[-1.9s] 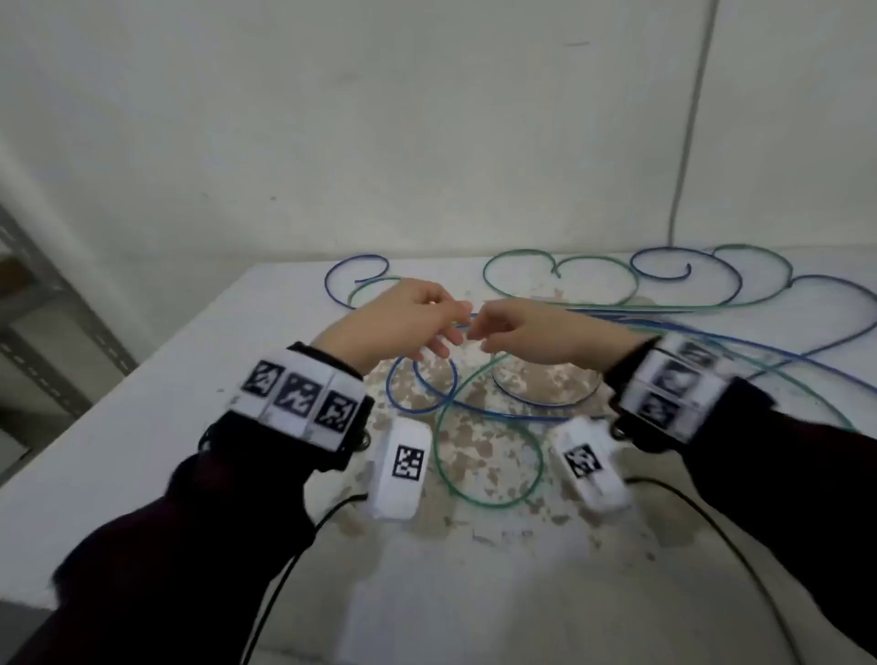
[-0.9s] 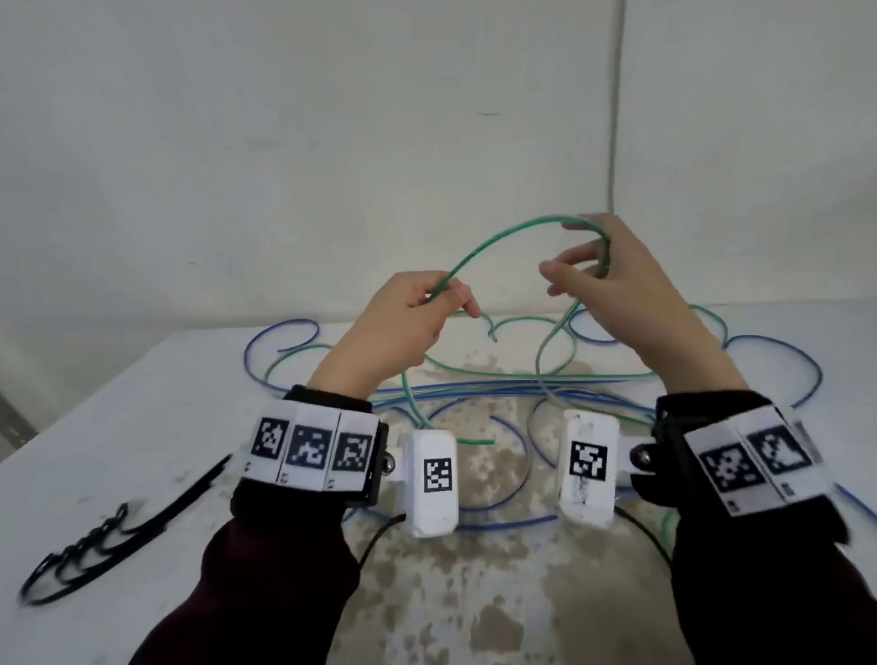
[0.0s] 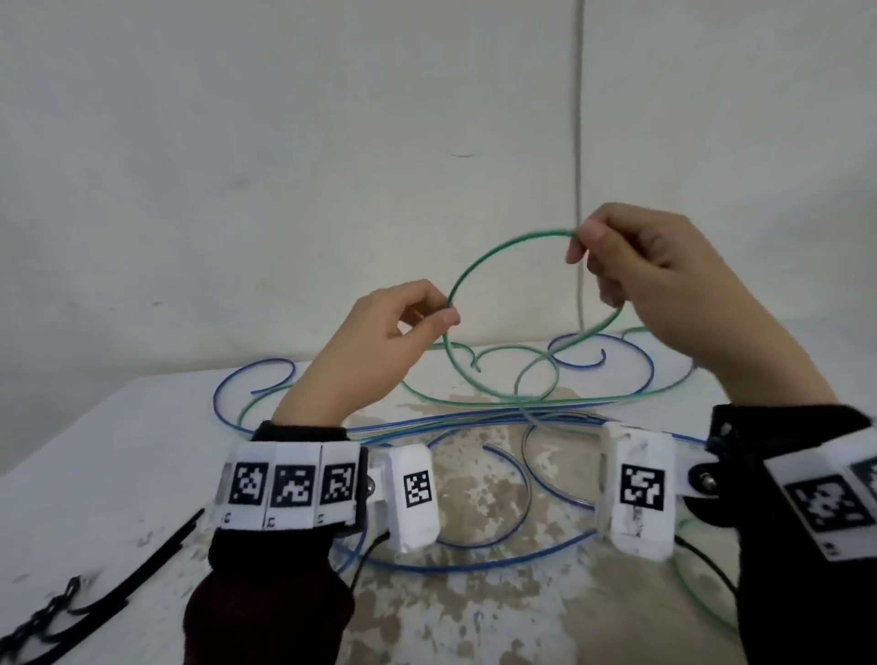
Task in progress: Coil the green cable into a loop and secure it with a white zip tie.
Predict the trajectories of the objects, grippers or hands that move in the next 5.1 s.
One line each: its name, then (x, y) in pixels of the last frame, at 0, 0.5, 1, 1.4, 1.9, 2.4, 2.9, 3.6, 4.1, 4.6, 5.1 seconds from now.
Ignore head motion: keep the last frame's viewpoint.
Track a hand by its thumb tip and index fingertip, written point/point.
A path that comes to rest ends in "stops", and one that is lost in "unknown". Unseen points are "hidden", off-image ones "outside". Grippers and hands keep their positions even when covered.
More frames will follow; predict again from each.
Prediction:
green cable: (534, 236) (480, 256) (498, 291) (490, 305) (472, 314) (459, 288) (476, 326) (485, 345) (476, 324) (482, 323) (486, 312)
left hand: (453, 315)/(454, 329) (427, 273)/(431, 283) (504, 279)/(517, 297) (489, 294)/(492, 311) (463, 281)/(459, 293) (452, 257)/(457, 268) (454, 289)/(466, 320) (465, 285)/(471, 323) (456, 272)/(455, 317) (456, 270)/(463, 307) (449, 253)/(462, 302)
right hand: (582, 222)/(569, 262) (526, 257)/(512, 271) (513, 265)/(513, 285) (522, 234)/(510, 301) (490, 282)/(485, 334) (488, 266)/(477, 309) (487, 274)/(488, 316) (483, 285)/(487, 332) (497, 289)/(475, 324) (506, 278)/(482, 323) (508, 267)/(486, 315)

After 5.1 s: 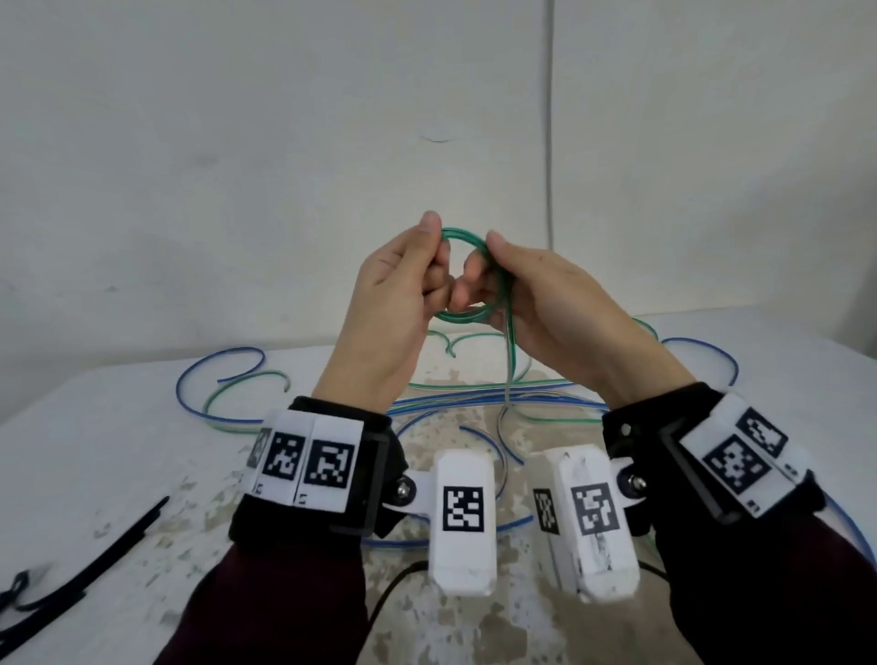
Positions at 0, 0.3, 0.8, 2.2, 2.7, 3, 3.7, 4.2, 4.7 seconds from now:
green cable: (466, 278) (472, 333) (461, 291) (462, 304) (480, 309) (480, 303) (471, 309) (468, 313) (470, 290)
left hand: (429, 221)/(442, 269) (453, 261)/(462, 304) (435, 228)/(432, 283) (448, 235)/(434, 293) (463, 250)/(459, 308) (461, 256)/(474, 294) (449, 240)/(450, 295) (456, 253)/(454, 301) (444, 232)/(454, 280)
right hand: (487, 237)/(466, 281) (468, 257)/(476, 305) (470, 240)/(449, 294) (487, 263)/(456, 313) (482, 251)/(499, 298) (487, 240)/(489, 292) (489, 251)/(486, 300) (480, 251)/(477, 302) (489, 234)/(476, 282)

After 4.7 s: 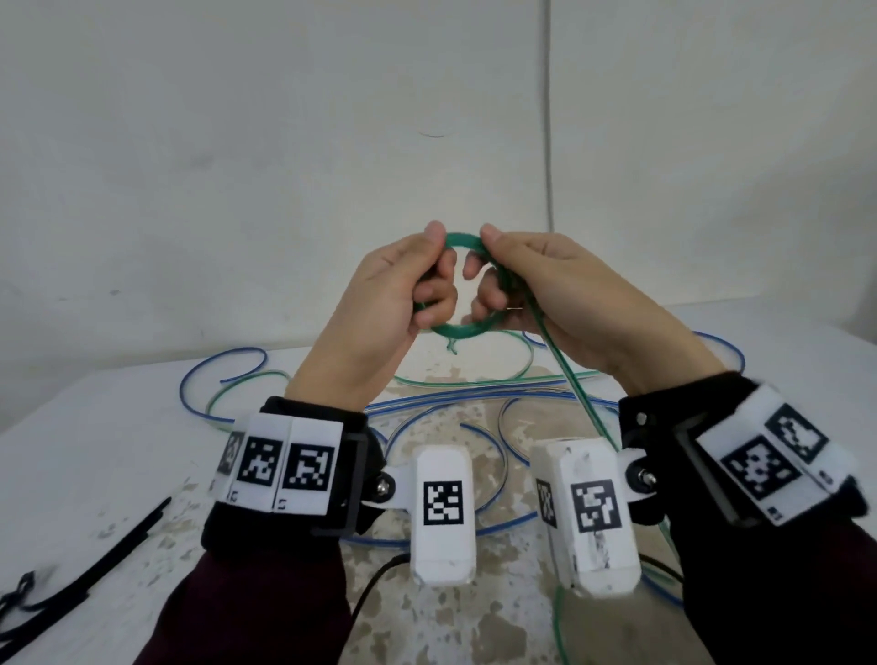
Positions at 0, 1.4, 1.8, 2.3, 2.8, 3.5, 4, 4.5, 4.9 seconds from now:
green cable: (463, 287) (444, 279) (451, 291) (458, 302) (469, 294) (456, 325) (447, 271) (458, 273) (461, 311)
left hand: (435, 228)/(445, 277) (423, 218)/(430, 269) (432, 226)/(434, 282) (448, 250)/(440, 300) (457, 228)/(439, 289) (470, 259)/(432, 308) (416, 204)/(420, 260) (444, 226)/(442, 270) (443, 235)/(439, 285)
right hand: (481, 229)/(469, 278) (474, 229)/(458, 279) (471, 238)/(465, 285) (473, 238)/(476, 285) (481, 216)/(495, 272) (513, 221)/(498, 267) (475, 236)/(448, 275) (474, 232)/(467, 274) (456, 241)/(464, 286)

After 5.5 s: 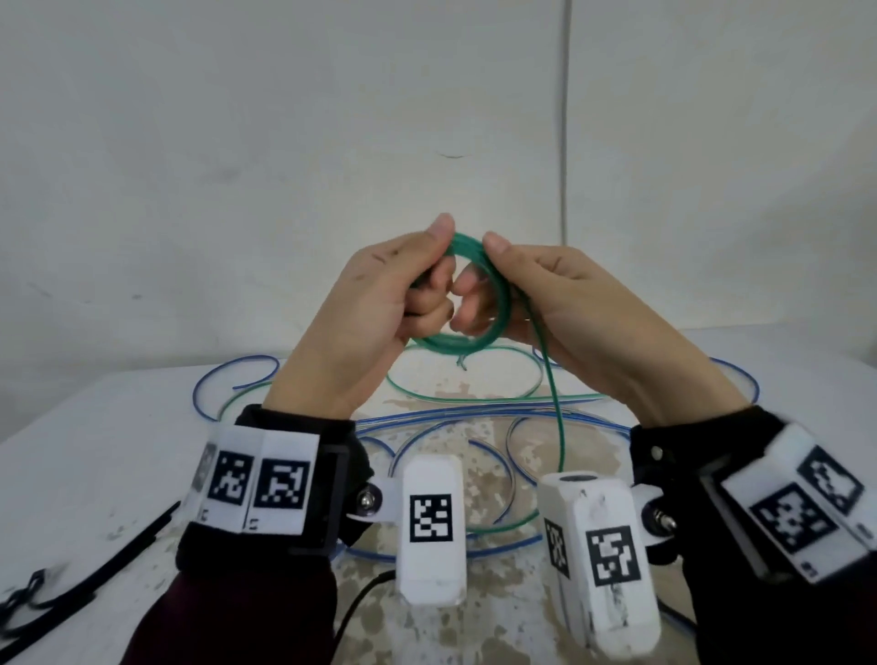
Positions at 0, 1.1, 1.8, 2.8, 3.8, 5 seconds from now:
green cable: (459, 295) (493, 329) (488, 333) (477, 317) (491, 347) (477, 341)
left hand: (441, 220)/(428, 285) (477, 269)/(474, 308) (470, 310)/(472, 319) (467, 275)/(468, 291) (498, 305)/(487, 309) (469, 302)/(480, 326)
right hand: (484, 240)/(455, 293) (498, 249)/(499, 302) (482, 270)/(492, 321) (505, 260)/(481, 308) (489, 279)/(495, 322) (485, 281)/(475, 326)

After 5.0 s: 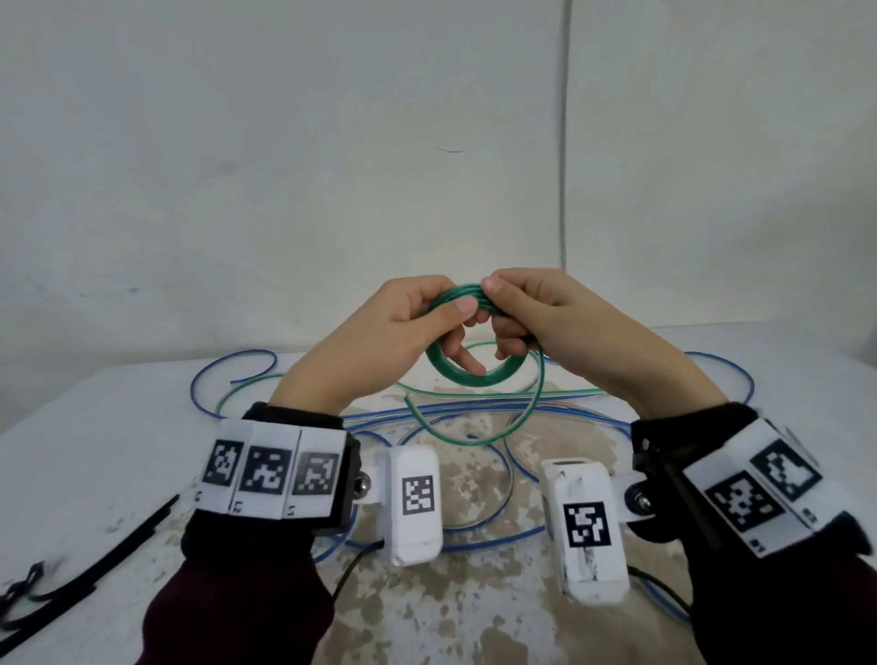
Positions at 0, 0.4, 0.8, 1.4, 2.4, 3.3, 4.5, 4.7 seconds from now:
green cable: (477, 336) (470, 321) (471, 320) (484, 329) (488, 340) (500, 280) (441, 280) (445, 281)
left hand: (469, 297)/(480, 321) (469, 283)/(472, 304) (465, 275)/(465, 305) (473, 282)/(484, 312) (477, 278)/(484, 327) (459, 245)/(473, 281) (422, 238)/(417, 228) (421, 241)/(415, 232)
right hand: (485, 276)/(475, 321) (488, 276)/(477, 310) (489, 267)/(471, 307) (493, 266)/(480, 308) (493, 272)/(497, 316) (534, 243)/(506, 266) (495, 274)/(454, 290) (494, 266)/(454, 294)

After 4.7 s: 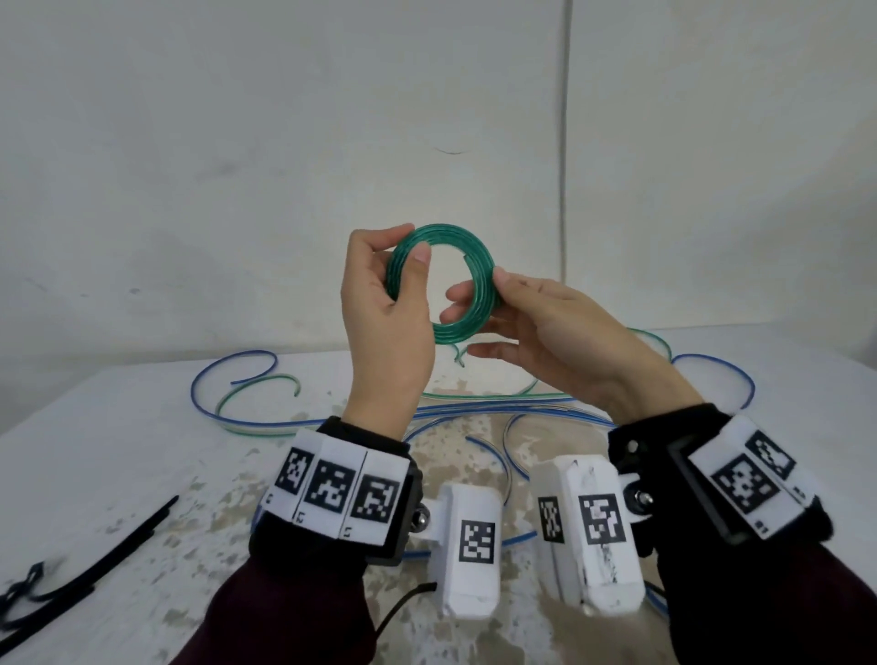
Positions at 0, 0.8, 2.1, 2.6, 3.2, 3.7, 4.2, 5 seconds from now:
green cable: (441, 284) (206, 489) (340, 401) (395, 375) (387, 371) (389, 377) (376, 384) (383, 368)
white zip tie: hidden hidden (315, 316) (384, 351) (393, 355) (381, 344) (348, 305) (397, 330)
left hand: (418, 243)/(412, 235) (100, 530)/(90, 535) (257, 240)/(309, 286) (366, 322)/(360, 301) (376, 306)/(379, 326) (381, 303)/(390, 326) (362, 315)/(368, 319) (375, 301)/(386, 305)
right hand: (491, 268)/(451, 297) (217, 412)/(215, 471) (330, 335)/(354, 394) (384, 320)/(405, 372) (386, 300)/(390, 346) (383, 295)/(368, 286) (336, 320)/(356, 342) (386, 307)/(402, 348)

